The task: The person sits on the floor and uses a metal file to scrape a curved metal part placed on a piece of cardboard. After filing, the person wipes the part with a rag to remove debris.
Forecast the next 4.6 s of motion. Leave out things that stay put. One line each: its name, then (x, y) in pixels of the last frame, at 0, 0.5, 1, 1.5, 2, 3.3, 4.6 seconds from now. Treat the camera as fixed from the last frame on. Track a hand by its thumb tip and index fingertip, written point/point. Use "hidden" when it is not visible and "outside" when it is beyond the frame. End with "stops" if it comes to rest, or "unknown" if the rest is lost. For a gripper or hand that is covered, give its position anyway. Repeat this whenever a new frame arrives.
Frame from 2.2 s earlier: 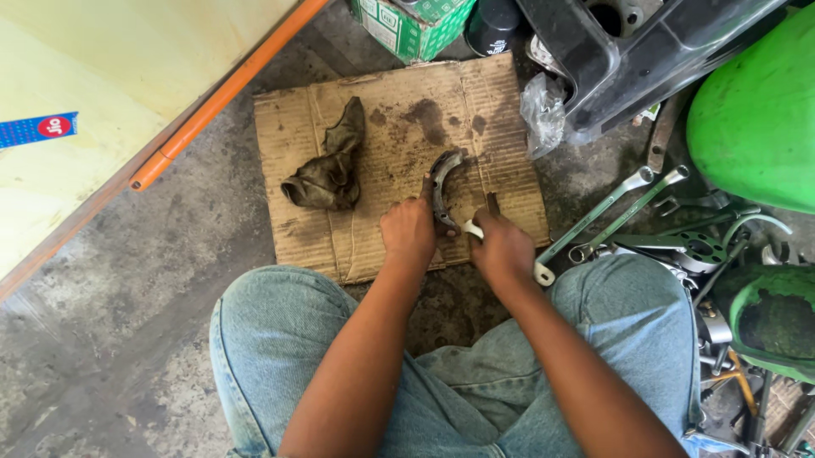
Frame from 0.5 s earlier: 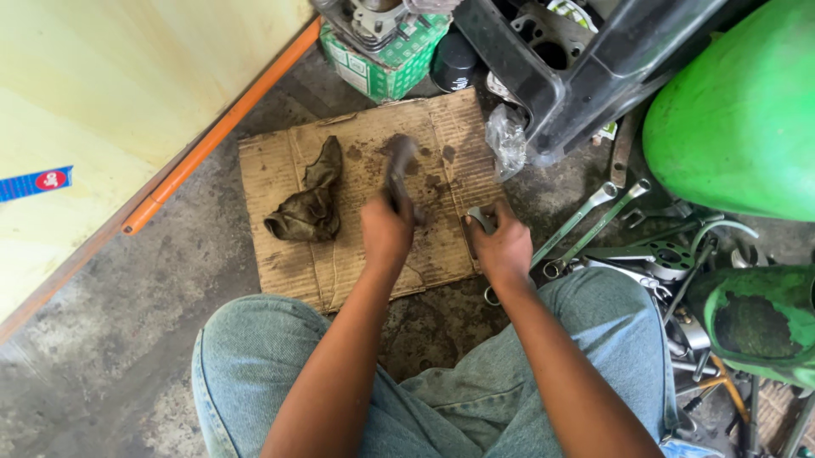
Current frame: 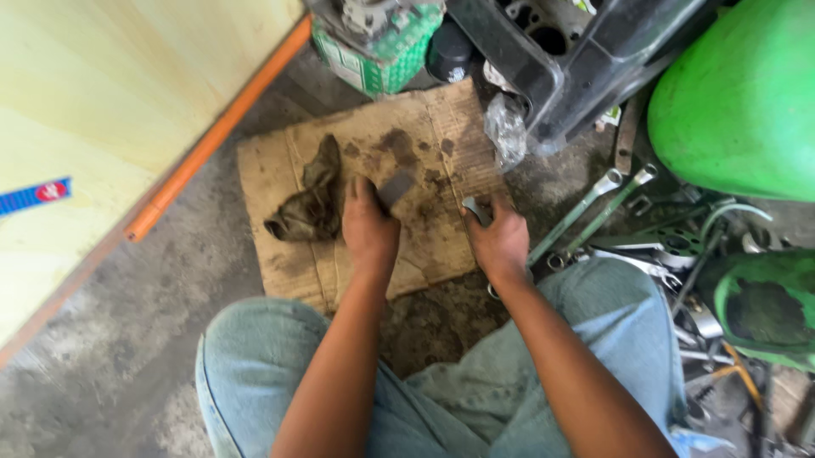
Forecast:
curved metal brake shoe: (390, 193) (354, 193) (366, 178) (384, 180) (430, 199) (460, 218) (393, 242)
dirty brown rag: (309, 204) (309, 204) (309, 204) (309, 204) (309, 204) (402, 267) (418, 337)
flat metal file: (481, 215) (481, 223) (468, 226) (492, 240) (511, 237) stops
left hand: (377, 210)/(371, 195) (369, 215)/(357, 215) (392, 183)/(376, 173) (405, 191)/(392, 184) (432, 184)/(425, 191) (372, 244)/(363, 232) (391, 258)/(414, 259)
right hand: (465, 212)/(487, 205) (463, 214)/(484, 208) (460, 225)/(463, 221) (459, 215)/(458, 211) (433, 234)/(434, 224) (478, 256)/(478, 241) (434, 310)/(440, 282)

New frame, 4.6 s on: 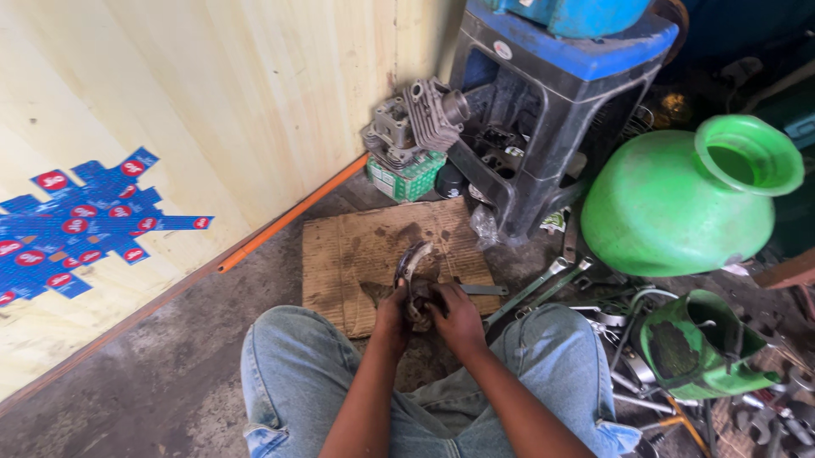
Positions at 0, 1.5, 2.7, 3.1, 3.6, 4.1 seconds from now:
curved metal brake shoe: (405, 271) (420, 276) (441, 278) stops
dirty brown rag: (418, 303) (431, 307) (436, 302) (461, 292) (454, 300) (462, 296)
left hand: (403, 281)/(418, 285) (418, 281)/(417, 283) (435, 284)/(436, 284) (444, 291)/(437, 286) (444, 292)/(435, 288) (444, 291)/(445, 291)
right hand: (428, 305)/(433, 287) (450, 283)/(444, 278) (445, 278)/(446, 290) (472, 270)/(464, 266) (453, 272)/(451, 268) (487, 260)/(476, 270)

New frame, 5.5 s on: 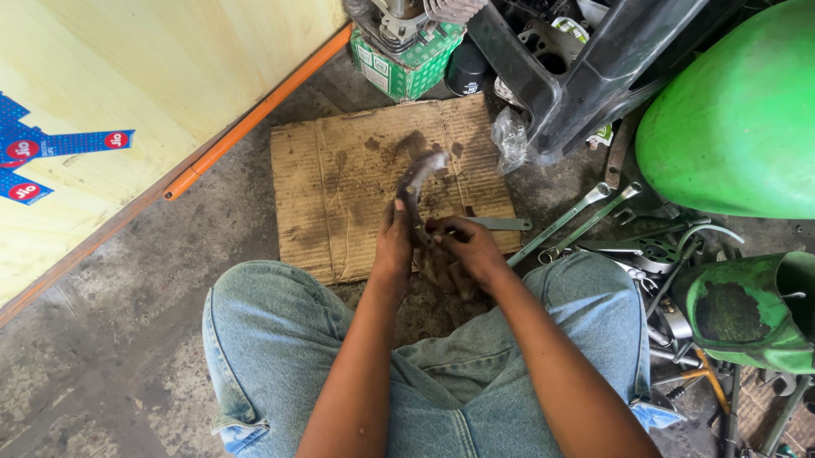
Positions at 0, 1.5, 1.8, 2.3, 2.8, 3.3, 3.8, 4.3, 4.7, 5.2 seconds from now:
curved metal brake shoe: (409, 188) (421, 203) (425, 206) (407, 206) (432, 205) (402, 200) (406, 190) (358, 149) (324, 159) (374, 165)
dirty brown rag: (443, 270) (435, 277) (441, 280) (436, 283) (450, 281) (453, 234) (444, 252) (424, 211) (451, 244) (419, 268)
left hand: (399, 202)/(404, 198) (410, 212)/(422, 219) (418, 215)/(417, 218) (396, 213)/(411, 220) (433, 219)/(428, 228) (415, 220)/(410, 208) (414, 210)/(402, 190) (374, 189)/(360, 174) (348, 182)/(333, 176) (384, 176)/(382, 183)
right hand: (437, 238)/(432, 225) (428, 249)/(424, 248) (432, 235)/(437, 252) (422, 255)/(416, 249) (445, 232)/(446, 243) (480, 213)/(471, 203) (448, 224)/(444, 214) (462, 207)/(462, 201) (473, 216)/(467, 207) (423, 262)/(408, 253)

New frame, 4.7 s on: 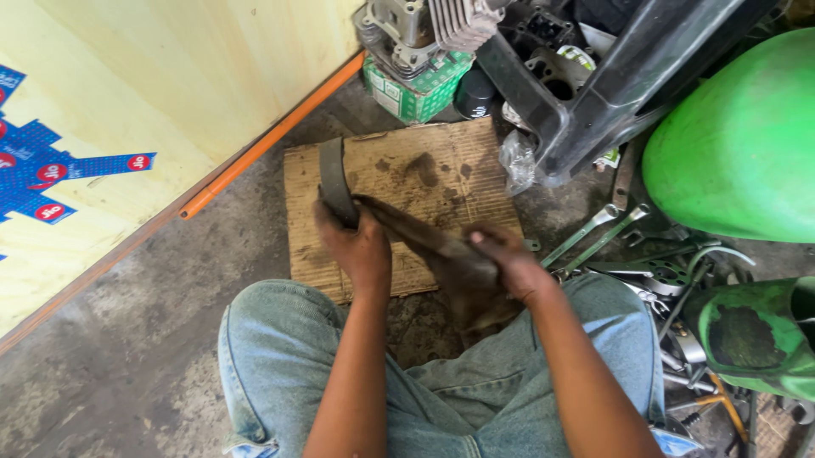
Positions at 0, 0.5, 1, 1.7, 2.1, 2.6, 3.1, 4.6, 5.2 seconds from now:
curved metal brake shoe: (334, 182) (381, 187) (439, 216) (454, 223) (459, 232) (452, 229) (454, 240) (449, 244) (436, 225)
dirty brown rag: (456, 265) (424, 287) (449, 249) (421, 243) (471, 247) (469, 236) (475, 242) (478, 234) (477, 230)
left hand: (357, 204)/(342, 198) (391, 197)/(389, 203) (431, 214)/(424, 210) (452, 232)/(451, 225) (458, 235)/(453, 244) (448, 230)/(456, 244) (452, 242)/(459, 262) (453, 239)/(463, 242) (433, 225)/(443, 218)
right hand: (477, 236)/(472, 227) (428, 281)/(413, 271) (445, 254)/(436, 248) (459, 241)/(455, 254) (492, 218)/(485, 213) (493, 214)/(490, 208) (503, 215)/(497, 213) (507, 218)/(486, 211) (502, 223)/(478, 210)

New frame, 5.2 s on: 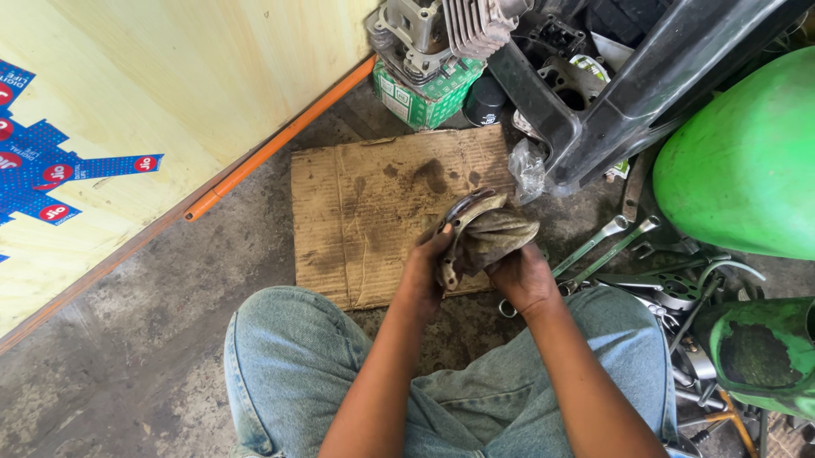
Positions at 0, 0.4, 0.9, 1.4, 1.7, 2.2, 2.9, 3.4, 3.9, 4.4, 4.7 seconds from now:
curved metal brake shoe: (451, 230) (451, 231) (428, 216) (440, 223) (444, 225) (459, 231) (469, 244) (461, 237) (468, 236) (482, 238) (484, 233)
dirty brown rag: (492, 235) (513, 226) (490, 229) (489, 237) (491, 234) (497, 233) (488, 245) (490, 241) (494, 251) (501, 250) (502, 244)
left hand: (448, 230)/(458, 223) (444, 229)/(458, 235) (420, 221)/(437, 220) (429, 224)/(446, 231) (435, 226)/(453, 232) (450, 230)/(466, 247) (463, 248)/(470, 261) (455, 240)/(457, 237) (463, 244)/(456, 231) (478, 251)/(472, 237) (478, 244)/(470, 230)
right hand: (518, 230)/(492, 215) (548, 236)/(523, 202) (510, 235)/(510, 208) (532, 234)/(510, 210) (536, 235)/(513, 202) (523, 233)/(522, 198) (496, 228)/(507, 225) (517, 226)/(510, 219) (508, 230)/(504, 216) (523, 228)/(510, 230) (524, 228)/(513, 230)

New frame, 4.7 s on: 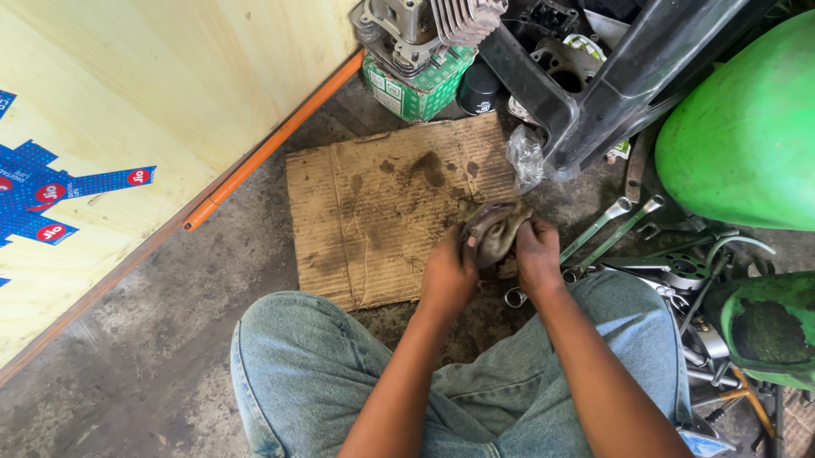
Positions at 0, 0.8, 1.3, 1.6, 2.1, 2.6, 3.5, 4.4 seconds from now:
curved metal brake shoe: (478, 226) (489, 227) (494, 232) (481, 228) (467, 225) (478, 228) (475, 224) (469, 224)
right hand: (519, 218)/(508, 220) (535, 213)/(521, 217) (538, 209)/(520, 212) (510, 223)/(501, 212) (524, 211)/(510, 203) (525, 216)/(517, 210) (530, 210)/(511, 201) (523, 211)/(501, 204)

